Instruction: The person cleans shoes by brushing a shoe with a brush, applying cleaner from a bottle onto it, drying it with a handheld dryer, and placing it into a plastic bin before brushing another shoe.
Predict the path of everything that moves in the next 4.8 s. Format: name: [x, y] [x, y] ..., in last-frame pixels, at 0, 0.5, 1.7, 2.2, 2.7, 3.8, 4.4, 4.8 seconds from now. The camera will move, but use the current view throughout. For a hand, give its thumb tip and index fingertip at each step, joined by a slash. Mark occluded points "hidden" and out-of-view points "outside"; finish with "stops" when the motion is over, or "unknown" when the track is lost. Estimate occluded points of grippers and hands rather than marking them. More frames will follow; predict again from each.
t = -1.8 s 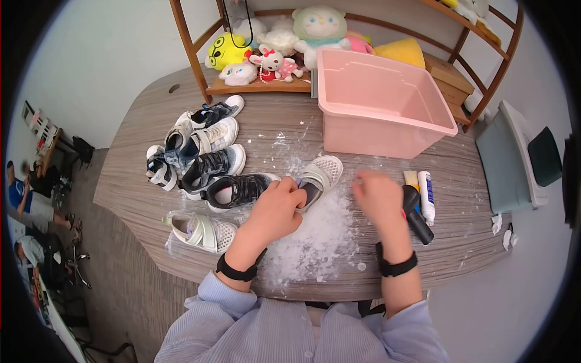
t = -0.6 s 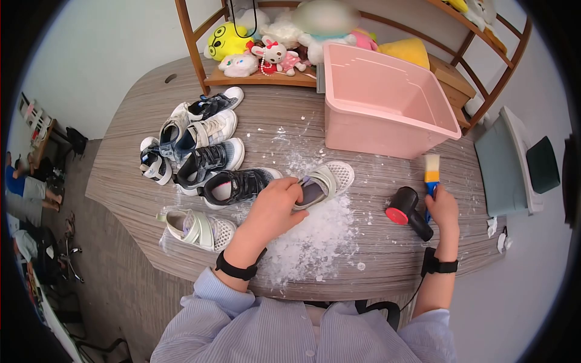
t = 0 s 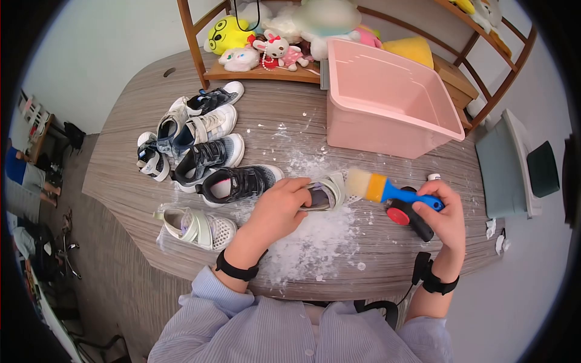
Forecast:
white mesh shoe with pale green straps: [329, 192] [323, 202] [331, 208] [331, 196] [327, 202] [343, 205] [344, 217] [344, 214]
blue-handled brush: [390, 191] [370, 192] [345, 188] [401, 170] [366, 187] [419, 199] [403, 204] [416, 190]
left hand: [303, 214]/[304, 205] [302, 213]/[305, 206] [305, 235]/[305, 226] [303, 231]/[304, 222] [300, 232]/[301, 225] [311, 223]/[313, 219] [310, 233]/[312, 229] [309, 234]/[310, 230]
right hand: [416, 203]/[420, 193] [391, 200]/[397, 193] [355, 183]/[354, 177] [404, 162]/[406, 162] [384, 178]/[381, 177] [427, 201]/[431, 199] [416, 198]/[418, 197] [421, 195]/[424, 190]

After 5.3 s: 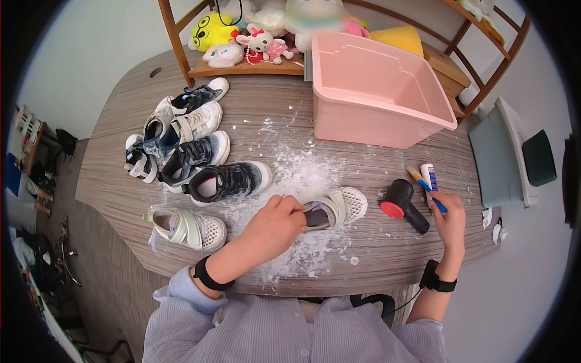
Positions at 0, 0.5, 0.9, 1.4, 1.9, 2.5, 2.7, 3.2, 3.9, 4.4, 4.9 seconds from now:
white mesh shoe with pale green straps: [333, 208] [338, 215] [343, 221] [333, 194] [326, 193] [305, 203] [367, 184] [303, 201] [305, 197] [310, 196] [319, 172]
blue-handled brush: [426, 187] [416, 178] stops
white cleaner bottle with blue label: [429, 182] [429, 182] [430, 186] [450, 173] [369, 149] [326, 173] [314, 175] [325, 171] [336, 172] [338, 173] [351, 168]
right hand: [435, 203]/[436, 192] [433, 211]/[432, 187] [427, 203]/[439, 191] [447, 183]/[443, 175] [361, 179]/[367, 148] [311, 201]/[316, 168] [307, 202]/[314, 166] [314, 199]/[324, 163] [322, 200]/[329, 164] [336, 192]/[345, 145] [353, 182]/[355, 136]

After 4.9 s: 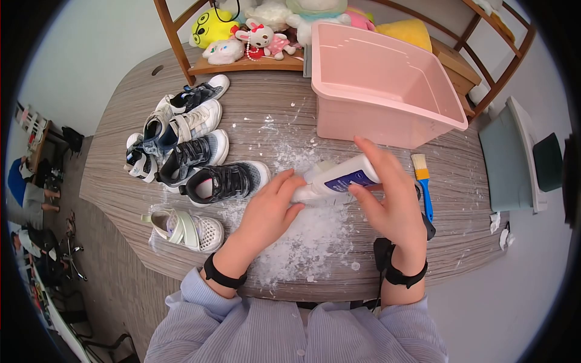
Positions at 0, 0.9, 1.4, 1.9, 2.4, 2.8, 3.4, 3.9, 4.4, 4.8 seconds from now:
white mesh shoe with pale green straps: [320, 174] [323, 182] [324, 186] [329, 186] [330, 187] [331, 187] [331, 187] [334, 191] [307, 210] [339, 189]
white cleaner bottle with blue label: [345, 178] [358, 170] [371, 170] [381, 167] [401, 165] [407, 164] [411, 162] [416, 162] [421, 163] [425, 163]
right hand: [353, 187]/[355, 137] [359, 182]/[371, 144] [370, 181]/[381, 145] [385, 175]/[398, 138] [403, 172]/[419, 138] [411, 167]/[430, 136] [416, 164]/[433, 134] unknown

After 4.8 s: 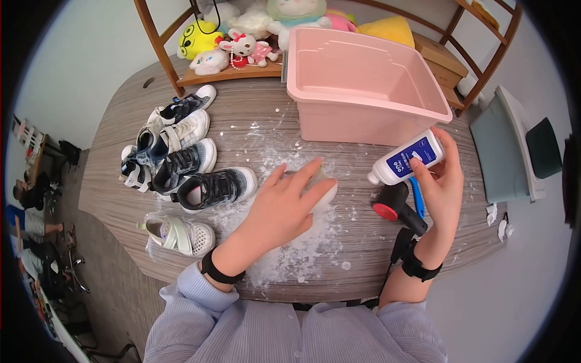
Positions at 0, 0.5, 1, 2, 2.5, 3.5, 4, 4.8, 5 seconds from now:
white mesh shoe with pale green straps: [320, 189] [291, 181] [285, 193] [291, 195] [309, 187] [318, 187] [322, 187] stops
white cleaner bottle with blue label: [407, 158] [406, 158] [320, 179] [307, 175] [327, 173] [366, 168] [373, 165] [387, 163] [389, 164]
left hand: [306, 215]/[328, 184] [259, 218]/[261, 184] [285, 208]/[290, 188] stops
right hand: [413, 159]/[429, 130] [407, 161]/[425, 129] [323, 207]/[335, 167] [324, 194]/[325, 155] [349, 190]/[353, 146] [378, 181]/[388, 144] [389, 174]/[404, 138] [400, 171]/[415, 138] [403, 171]/[417, 138]

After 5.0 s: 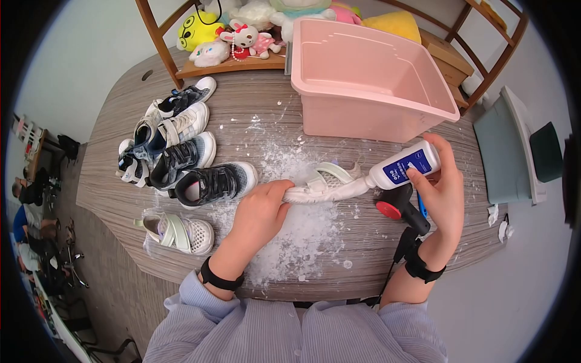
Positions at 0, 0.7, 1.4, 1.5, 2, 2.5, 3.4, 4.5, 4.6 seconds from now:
white mesh shoe with pale green straps: [327, 185] [327, 192] [330, 207] [330, 208] [329, 222] [335, 213] stops
white cleaner bottle with blue label: [403, 166] [406, 166] [452, 175] [448, 178] [437, 183] [429, 196] stops
black and red handheld dryer: [399, 205] [399, 205] [399, 205] [399, 205] [399, 205] [400, 190] [316, 274] [359, 272] [401, 242]
left hand: [286, 205]/[289, 185] [284, 209]/[290, 193] [288, 217]/[292, 203] [294, 224]/[294, 203] [296, 238]/[300, 210] [304, 234]/[307, 200] [271, 197]/[272, 193] stops
right hand: [409, 170]/[425, 137] [413, 172]/[426, 139] [457, 193]/[464, 178] [454, 197]/[460, 184] [433, 209]/[439, 191] [416, 214]/[422, 189] [359, 279]/[349, 252] [402, 286]/[393, 261] [426, 260]/[427, 233]

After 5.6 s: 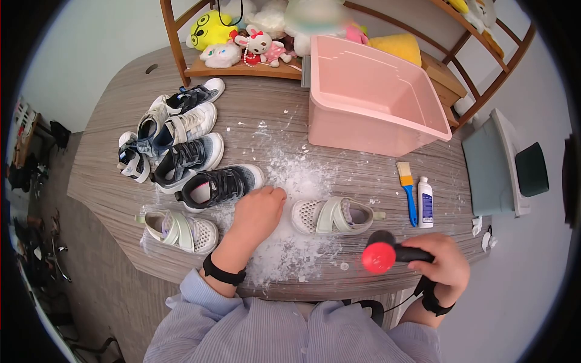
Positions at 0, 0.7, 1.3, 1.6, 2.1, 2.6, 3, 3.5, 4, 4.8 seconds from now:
white mesh shoe with pale green straps: [332, 216] [332, 216] [339, 218] [422, 115] [416, 111] [406, 114] [415, 116] stops
white mesh shoe with pale green straps: [181, 231] [181, 231] [181, 231] [181, 231] [181, 231] [181, 231] [181, 231] [181, 231] [230, 244] [317, 211]
blue-handled brush: [409, 191] [409, 191] [409, 191] [409, 191] [409, 191] [409, 191] [409, 191] [409, 191] [414, 186] [382, 203]
black and red handheld dryer: [388, 253] [394, 207] [402, 208] stops
left hand: [281, 201]/[281, 199] [282, 203]/[280, 201] [282, 203]/[282, 201] [281, 203]/[281, 201] [282, 204]/[280, 203] [283, 204]/[282, 202] [280, 221]/[280, 209] [164, 252]/[149, 213] [200, 264]/[198, 234] [292, 229]/[284, 202]
right hand: [407, 268]/[402, 246] [408, 230]/[409, 205] [384, 229]/[379, 222] [467, 167]/[470, 152] [428, 98]/[431, 96] [413, 111]/[421, 110] [415, 158]/[420, 155] [421, 213]/[426, 207] [417, 210]/[423, 204] [366, 202]/[369, 198]

